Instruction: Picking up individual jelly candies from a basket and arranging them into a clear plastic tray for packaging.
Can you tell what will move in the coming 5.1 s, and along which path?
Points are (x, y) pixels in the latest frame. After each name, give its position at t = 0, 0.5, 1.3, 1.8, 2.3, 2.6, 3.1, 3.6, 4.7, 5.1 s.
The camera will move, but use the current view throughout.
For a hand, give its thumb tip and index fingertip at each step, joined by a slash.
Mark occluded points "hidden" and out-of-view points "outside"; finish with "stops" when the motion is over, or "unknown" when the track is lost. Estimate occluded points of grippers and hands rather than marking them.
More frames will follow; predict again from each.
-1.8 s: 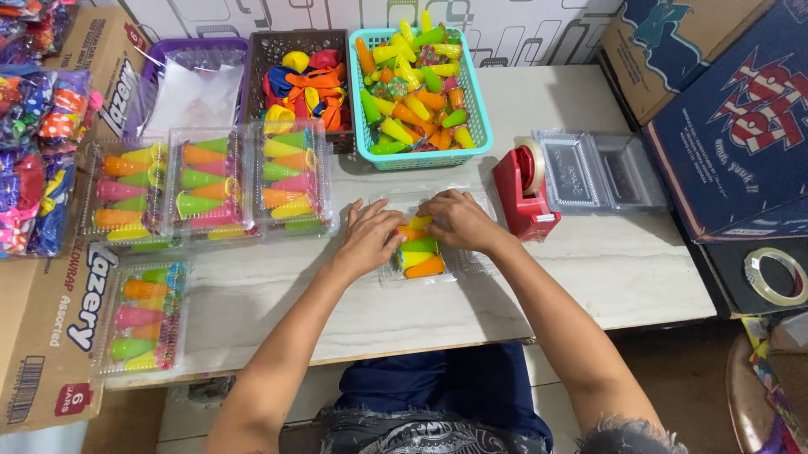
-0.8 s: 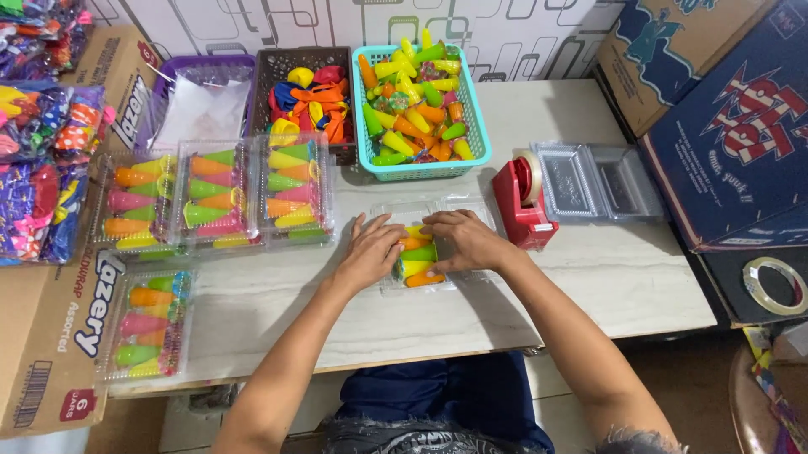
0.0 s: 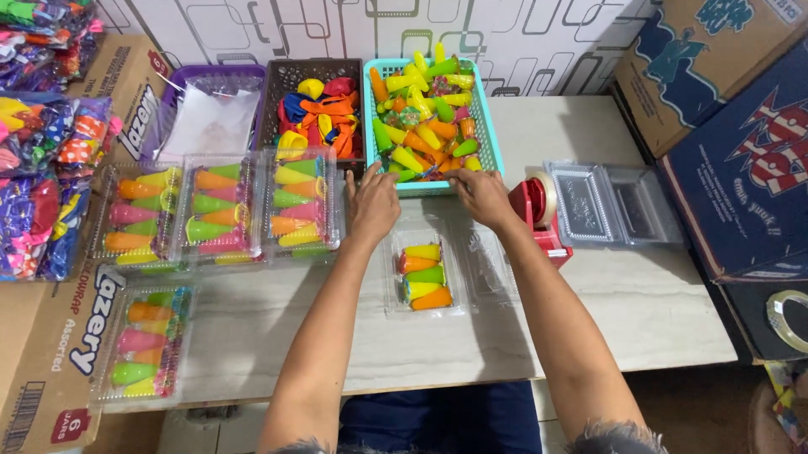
green cone jelly candy: (403, 174) (403, 174) (413, 183) (410, 185) (418, 234) (419, 243) stops
left hand: (392, 187)/(397, 176) (408, 173)/(406, 181) (401, 184)/(415, 175) (403, 171)/(404, 164) (406, 248)/(414, 229) (406, 249)/(408, 238) (404, 243)/(406, 240) (403, 216)/(407, 210) (399, 182)/(397, 152) (399, 182)/(402, 154)
right hand: (454, 181)/(448, 179) (451, 179)/(447, 181) (428, 192)/(421, 177) (412, 197)/(411, 183) (429, 237)/(426, 228) (438, 217)/(435, 212) (432, 223)/(432, 214) (444, 202)/(439, 198) (425, 165)/(426, 157) (472, 146)/(465, 138)

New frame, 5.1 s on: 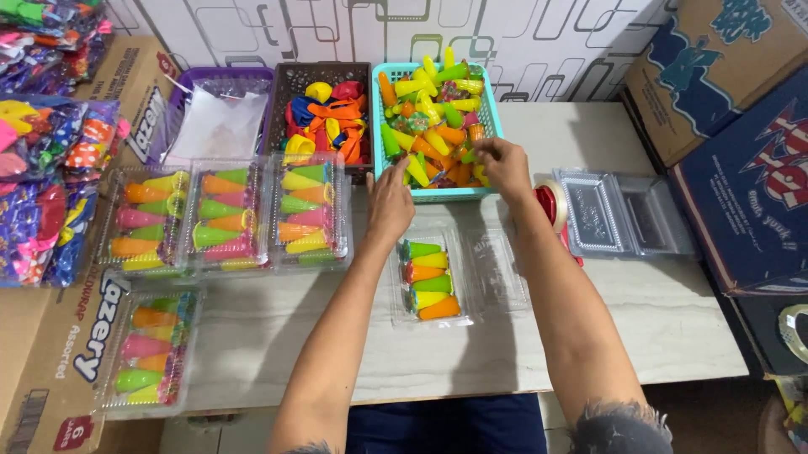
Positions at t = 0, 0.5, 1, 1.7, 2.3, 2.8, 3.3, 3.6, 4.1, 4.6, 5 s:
orange cone jelly candy: hidden hidden (437, 175) (439, 192) (442, 233) (436, 232) (440, 214) (438, 230) (425, 239) stops
left hand: (405, 189)/(409, 161) (412, 177)/(420, 165) (413, 177)/(419, 166) (424, 191)/(426, 179) (408, 234)/(416, 217) (423, 243)/(421, 215) (433, 224)/(437, 195) (432, 241)/(443, 213) (410, 245)/(415, 231) (408, 245)/(414, 234) (410, 254)/(416, 245)
right hand: (479, 153)/(472, 145) (442, 175)/(437, 169) (444, 166)/(441, 165) (447, 188)/(443, 185) (448, 239)/(447, 226) (444, 239)/(444, 227) (453, 215)/(445, 204) (443, 232)/(442, 214) (436, 243)/(436, 225) (441, 233)/(435, 224) (438, 269)/(437, 239)

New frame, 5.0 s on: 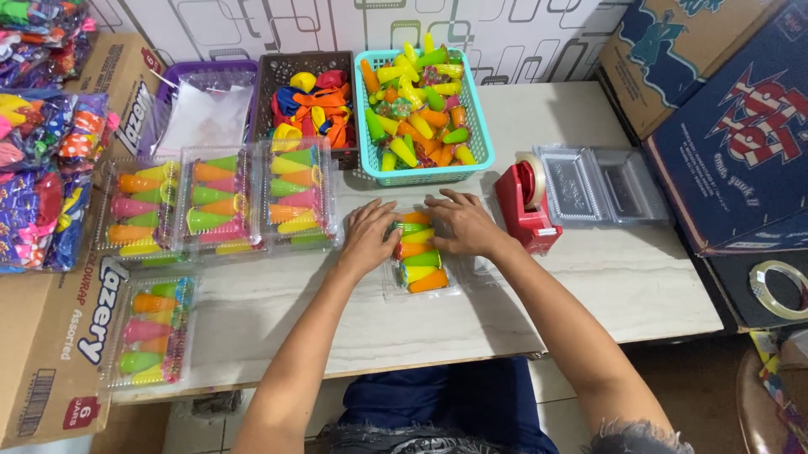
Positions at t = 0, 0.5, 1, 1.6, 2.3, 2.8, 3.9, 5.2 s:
left hand: (400, 231)/(405, 223) (419, 260)/(414, 230) (415, 278)/(413, 246) (424, 276)/(413, 226) (416, 285)/(415, 241) (419, 298)/(413, 253) (387, 217)/(382, 199) (377, 262)/(364, 234)
right hand: (427, 242)/(424, 215) (429, 268)/(422, 225) (433, 283)/(422, 236) (425, 280)/(416, 220) (429, 295)/(420, 237) (440, 297)/(455, 247) (449, 290)/(461, 258) (498, 272)/(503, 255)

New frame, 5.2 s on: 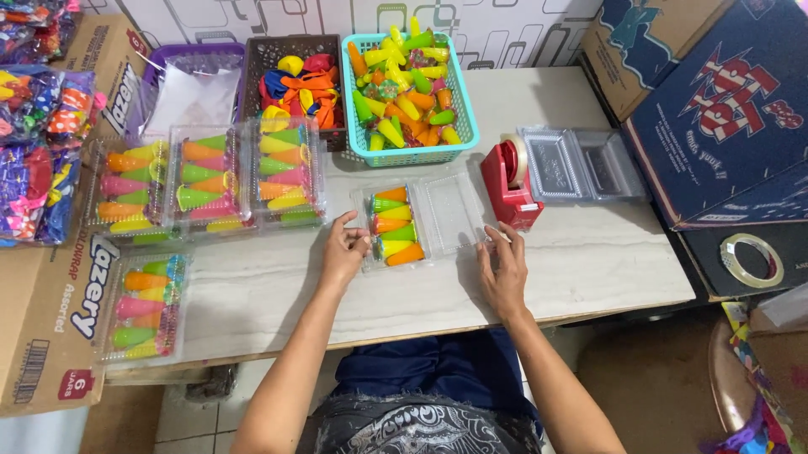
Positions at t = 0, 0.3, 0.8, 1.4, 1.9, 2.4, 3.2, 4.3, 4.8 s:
clear plastic clamshell tray with jelly candies: (419, 223) (409, 226) (407, 226) (411, 227) (433, 210) (435, 210) (430, 199) (431, 192) (430, 192)
green cone jelly candy: (388, 204) (387, 205) (397, 206) (398, 209) (413, 206) (413, 206) (409, 200) stops
left hand: (365, 240)/(352, 213) (370, 240)/(360, 219) (370, 227)/(377, 220) (386, 235)/(383, 232) (426, 234)/(422, 234) (389, 227)/(387, 221) (390, 224)/(386, 217) (395, 226)/(397, 218) (390, 224)/(393, 215)
right hand: (481, 245)/(486, 229) (486, 237)/(514, 214) (420, 256)/(421, 227) (449, 246)/(460, 221) (474, 246)/(495, 220) (481, 243)/(496, 224) (478, 219)/(481, 212) (474, 214)/(475, 205) (470, 214)/(467, 206)

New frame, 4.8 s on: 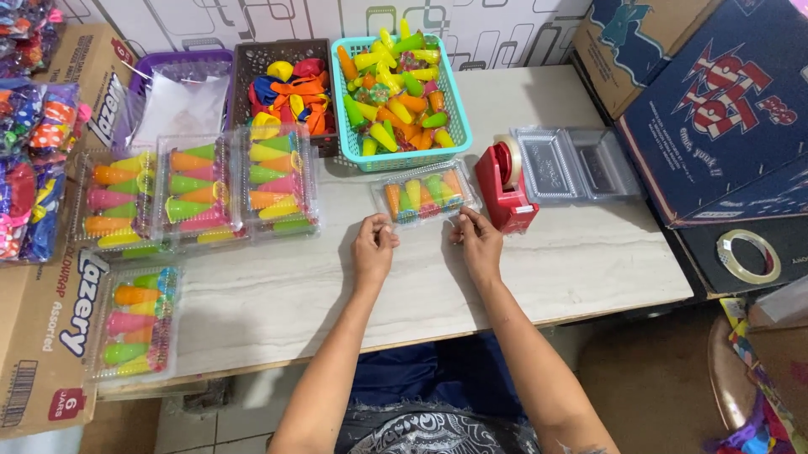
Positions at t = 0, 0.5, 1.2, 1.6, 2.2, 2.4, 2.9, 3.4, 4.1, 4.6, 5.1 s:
right hand: (463, 217)/(461, 208) (462, 216)/(461, 208) (460, 216)/(458, 208) (510, 211)/(510, 205) (532, 205)/(533, 186) (533, 205)/(529, 188) (521, 203)/(524, 187) (533, 195)/(530, 183) (541, 197)/(539, 175) (540, 201)/(542, 182) (543, 200)/(546, 190)

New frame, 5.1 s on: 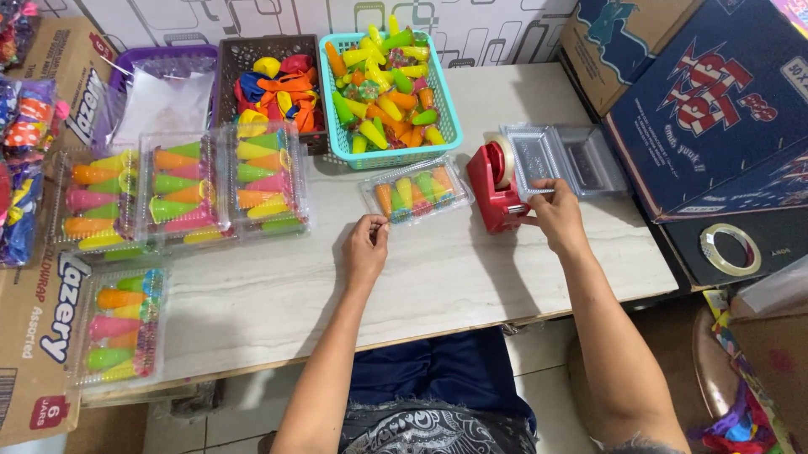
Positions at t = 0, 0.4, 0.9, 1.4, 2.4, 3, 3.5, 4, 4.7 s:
strip of clear tape: (523, 194) (521, 205) (520, 212) (520, 215) (418, 230) (414, 227) (419, 224) (421, 223) (414, 222)
right hand: (532, 196)/(534, 186) (527, 210)/(535, 201) (522, 215)/(533, 206) (521, 214)/(532, 205) (422, 231)/(428, 216) (414, 221)/(433, 212) (423, 220)/(441, 214) (423, 220)/(441, 214) (404, 232)/(417, 216)

